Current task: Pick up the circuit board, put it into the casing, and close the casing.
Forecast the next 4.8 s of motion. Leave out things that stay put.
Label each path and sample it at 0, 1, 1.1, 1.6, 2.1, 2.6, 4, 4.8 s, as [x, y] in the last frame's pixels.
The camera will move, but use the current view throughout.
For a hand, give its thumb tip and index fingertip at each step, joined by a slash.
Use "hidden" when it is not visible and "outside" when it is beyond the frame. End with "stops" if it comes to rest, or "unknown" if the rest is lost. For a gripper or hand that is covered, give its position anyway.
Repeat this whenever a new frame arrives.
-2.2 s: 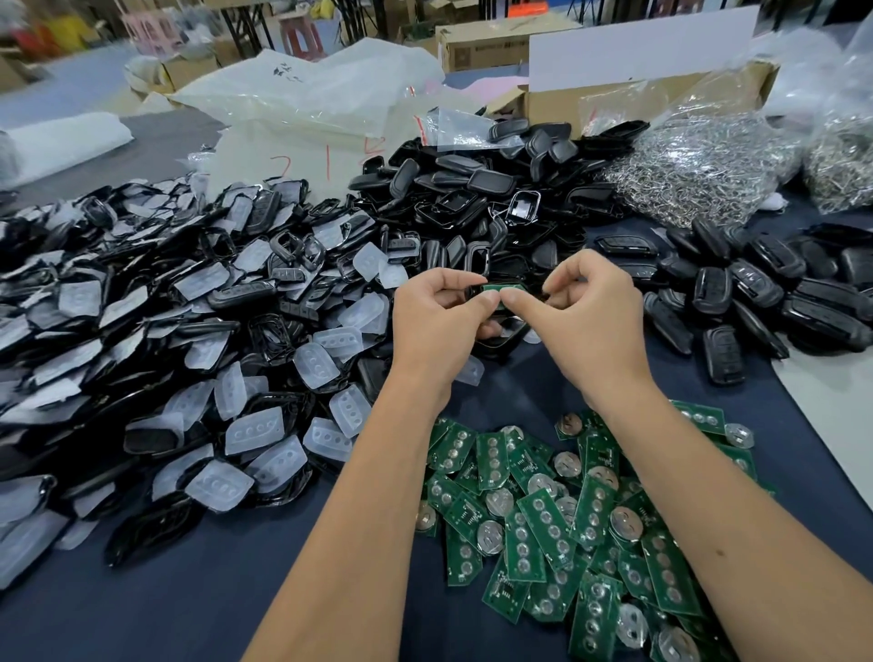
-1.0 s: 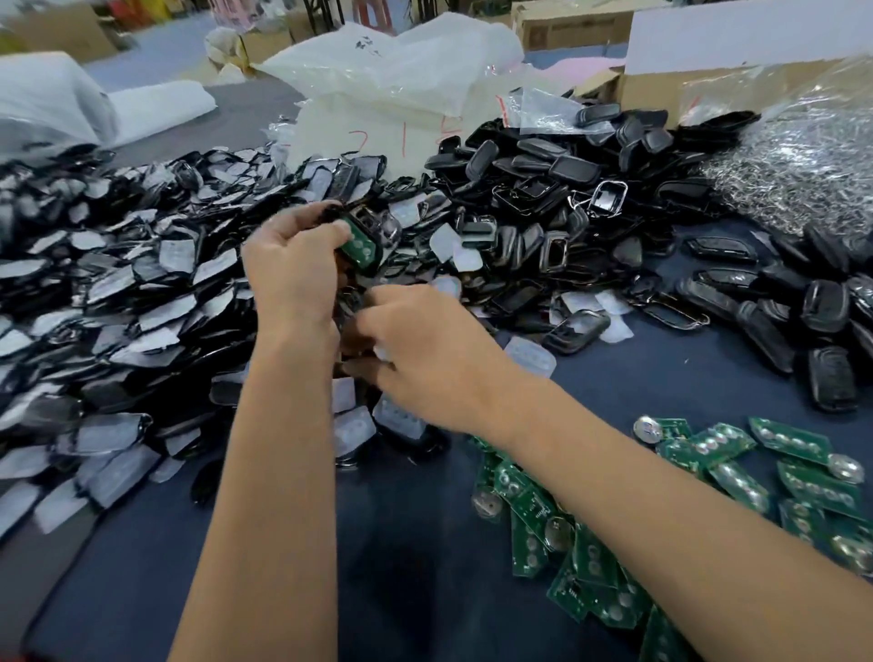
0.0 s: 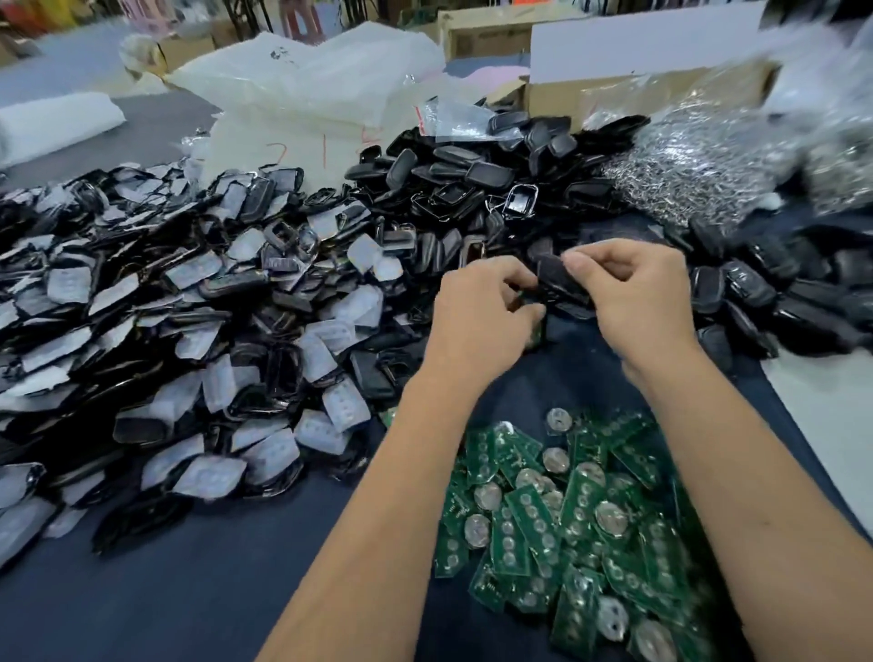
black casing half with green circuit board: [533, 332] [534, 329] [534, 329] [534, 329] [534, 329] [534, 329] [493, 276] [535, 294]
black key fob cover with button pad: [562, 280] [542, 269] [542, 270] [542, 275] [536, 268] [551, 258] [529, 286] [540, 290]
left hand: [540, 308]/[537, 290] [520, 289]/[530, 281] [517, 290]/[530, 284] [518, 297]/[532, 294] [516, 291]/[531, 289] [524, 292]/[527, 289] [492, 285]/[475, 276] [540, 322]/[537, 294]
right hand: [566, 254]/[563, 260] [554, 256]/[561, 250] [555, 264]/[563, 251] [554, 266]/[564, 255] [546, 272]/[556, 252] [533, 262]/[548, 254] [544, 273]/[533, 264] [527, 278]/[542, 278]

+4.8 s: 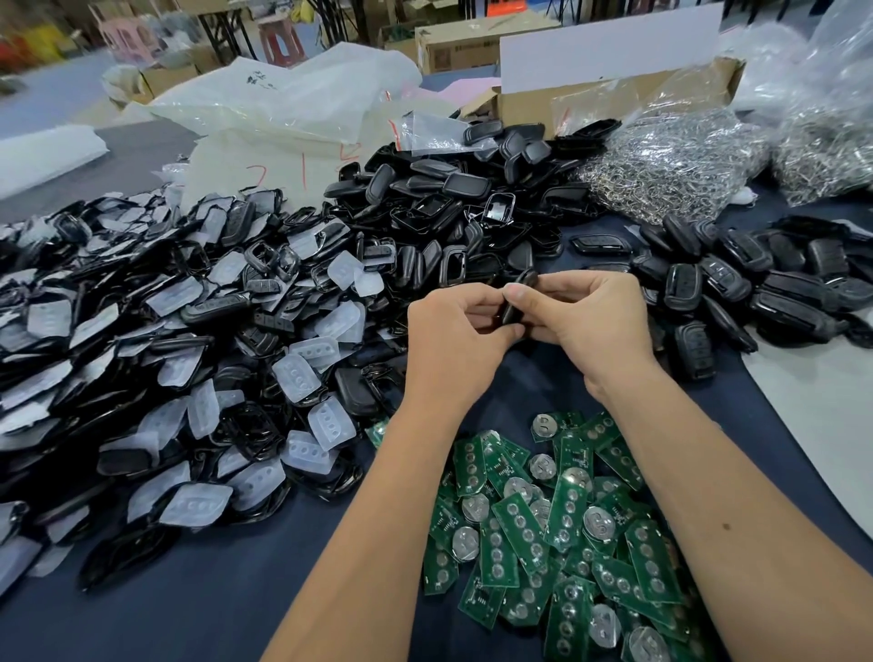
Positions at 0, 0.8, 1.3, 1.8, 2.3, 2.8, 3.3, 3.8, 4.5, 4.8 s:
black casing half with green circuit board: [510, 303] [502, 303] [490, 309] [493, 297] [499, 293] [503, 303] [487, 286] [488, 287] [489, 276] [486, 279]
black key fob cover with button pad: [518, 298] [505, 300] [493, 308] [495, 292] [501, 289] [504, 300] [488, 283] [489, 284] [488, 273] [487, 276]
left hand: [520, 329]/[516, 302] [485, 305]/[493, 296] [475, 299]/[488, 297] [484, 305]/[479, 294] [485, 307]/[480, 290] [485, 324]/[487, 301] [504, 321]/[486, 304] [507, 316]/[492, 300] [484, 285]/[478, 291] [464, 280]/[469, 281]
right hand: [504, 287]/[520, 285] [523, 287]/[508, 273] [513, 296]/[498, 287] [515, 290]/[502, 273] [510, 301]/[507, 276] [490, 318]/[494, 296] [509, 273]/[499, 292] [513, 270]/[526, 311] [511, 280]/[510, 305] [494, 294]/[502, 322]

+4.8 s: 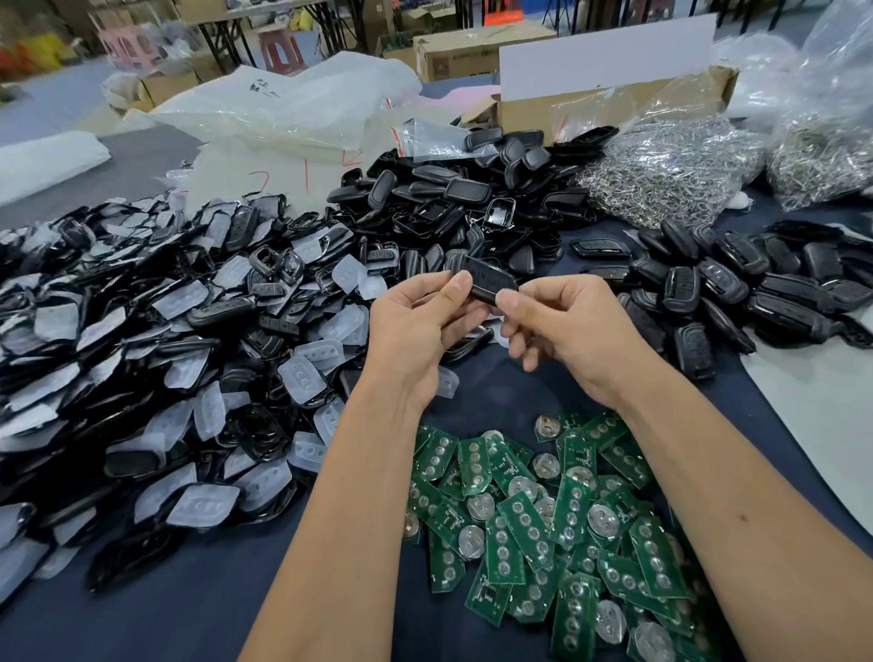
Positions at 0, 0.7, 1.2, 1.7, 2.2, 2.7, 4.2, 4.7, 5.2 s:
black casing half with green circuit board: [490, 281] [535, 272] [583, 260] [692, 239] hidden hidden hidden hidden hidden
black key fob cover with button pad: [490, 278] [535, 269] [583, 257] [692, 236] hidden hidden hidden hidden hidden
black key fob casing half: hidden hidden hidden hidden hidden hidden [466, 299] [470, 317] [468, 317]
green circuit board: hidden hidden hidden hidden hidden hidden [509, 275] [494, 288] [486, 305]
left hand: [467, 282]/[472, 283] [523, 277]/[507, 263] [579, 284]/[557, 270] [580, 264]/[572, 267] [398, 284]/[401, 286] [232, 309]/[231, 288] [438, 286]/[437, 293] [452, 307]/[457, 305] [455, 309]/[460, 311]
right hand: [497, 296]/[504, 323] [554, 259]/[536, 263] [605, 246]/[587, 243] [662, 235]/[702, 207] [463, 332]/[470, 339] [412, 451]/[438, 429] [507, 255]/[518, 259] [488, 283]/[503, 281] [482, 299]/[496, 294]

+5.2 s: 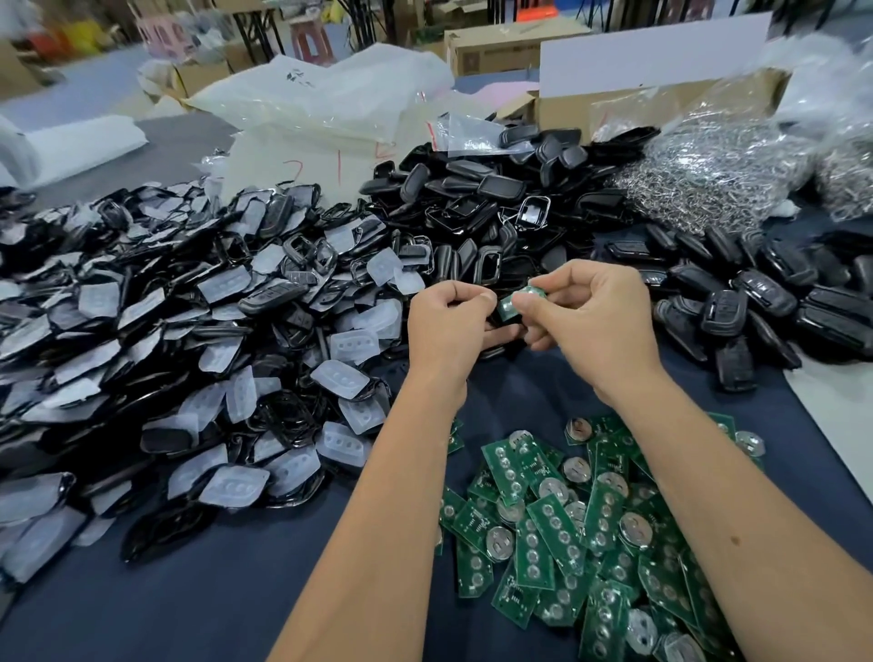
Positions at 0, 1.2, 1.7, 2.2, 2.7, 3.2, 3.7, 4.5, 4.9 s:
black key fob casing half: [499, 314] [499, 273] [503, 283] [501, 281] [501, 276] [497, 284] [493, 287] [365, 257] [313, 262]
green circuit board: [520, 303] [502, 276] [505, 283] [504, 281] [503, 277] [497, 282] [493, 285] [367, 257] [315, 262]
left hand: [487, 306]/[492, 307] [496, 276]/[470, 275] [494, 285]/[471, 286] [499, 285]/[472, 288] [505, 286]/[484, 275] [495, 289]/[480, 275] [510, 301]/[482, 274] [358, 254]/[360, 255] [302, 251]/[295, 265]
right hand: [515, 297]/[530, 292] [517, 280]/[525, 289] [538, 273]/[520, 279] [519, 284]/[521, 278] [517, 286]/[525, 281] [511, 286]/[518, 289] [547, 270]/[532, 279] [384, 362]/[401, 363] [336, 362]/[358, 363]

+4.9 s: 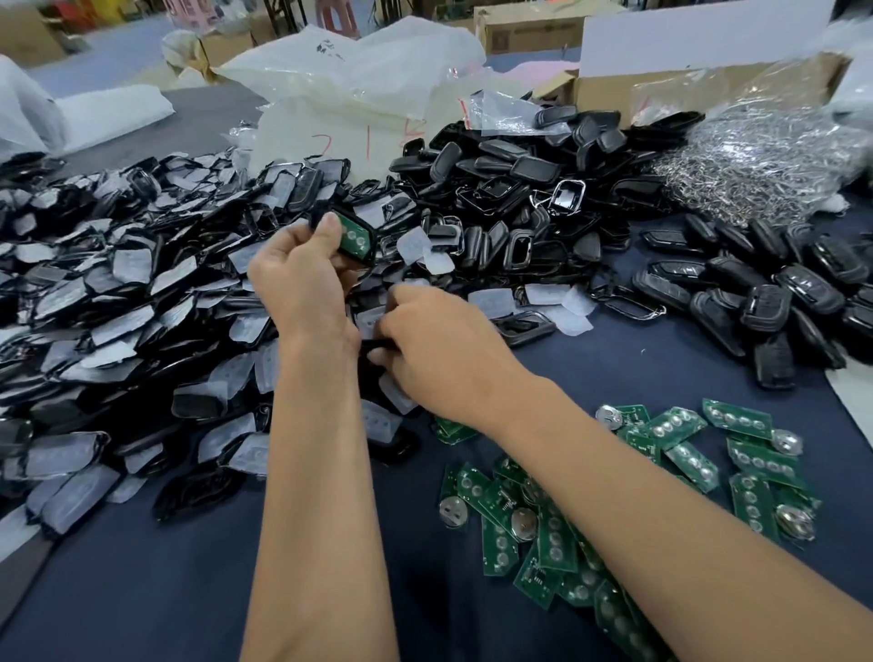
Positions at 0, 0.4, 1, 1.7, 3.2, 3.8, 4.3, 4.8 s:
black key fob casing half: [349, 236] [566, 303] [566, 331] stops
green circuit board: [351, 236] [441, 275] [566, 330] stops
black key fob cover with button pad: hidden [606, 268] [594, 283] [581, 268] [527, 233] hidden hidden hidden
black key fob cover with button pad: hidden hidden hidden hidden hidden [248, 247] [353, 176] [600, 258]
left hand: [337, 225]/[330, 238] [573, 311]/[568, 315] [570, 278]/[578, 281] [557, 281]/[560, 279] [507, 248]/[513, 254] [208, 263]/[199, 250] [314, 219]/[315, 216] [564, 286]/[575, 283]
right hand: [368, 338]/[387, 340] [604, 257]/[605, 284] [596, 257]/[593, 277] [596, 270]/[595, 249] [527, 253]/[535, 240] [268, 246]/[260, 242] [366, 188]/[349, 199] [605, 274]/[611, 249]

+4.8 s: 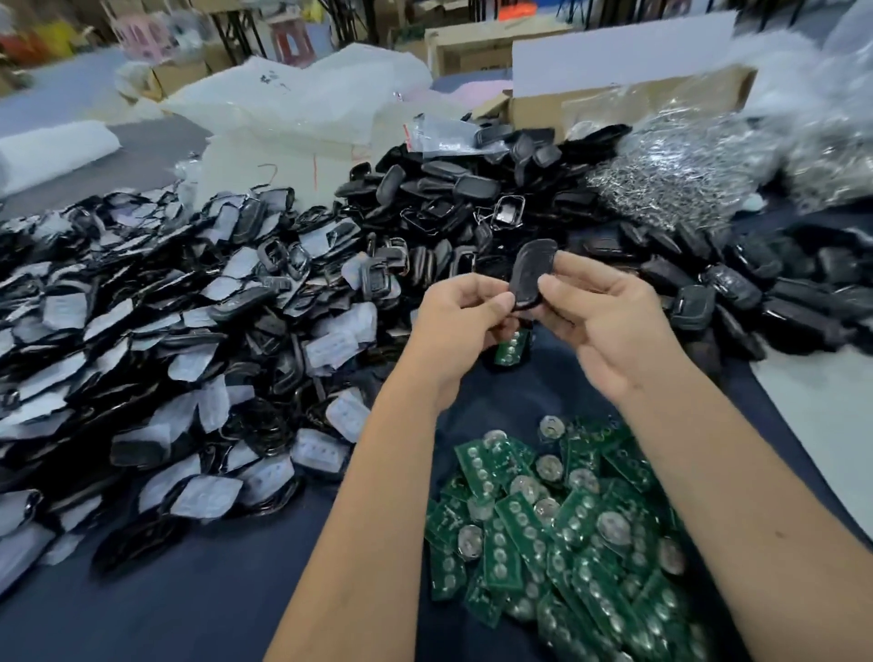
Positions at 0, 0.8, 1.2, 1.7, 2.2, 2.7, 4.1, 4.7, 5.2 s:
black key fob casing half: [510, 349] [510, 349] [519, 345] [482, 296] [478, 298] [504, 290] [522, 304] [517, 310] [532, 311]
green circuit board: [510, 348] [510, 348] [519, 344] [482, 296] [478, 298] [504, 287] hidden hidden hidden
black key fob cover with button pad: [532, 273] [533, 289] [554, 274] [536, 285] [524, 300] [525, 307] [529, 302] [522, 309] [534, 307]
left hand: [504, 301]/[513, 298] [524, 302]/[517, 291] [515, 331]/[495, 320] [477, 286]/[463, 287] [480, 306]/[470, 302] [504, 304]/[496, 295] [536, 331]/[526, 270] [521, 334]/[523, 280] [514, 321]/[510, 306]
right hand: [538, 288]/[538, 264] [545, 266]/[544, 269] [566, 263]/[556, 258] [551, 275]/[531, 264] [539, 293]/[518, 283] [538, 294]/[526, 290] [521, 302]/[524, 300] [533, 284]/[531, 287] [547, 284]/[536, 280]

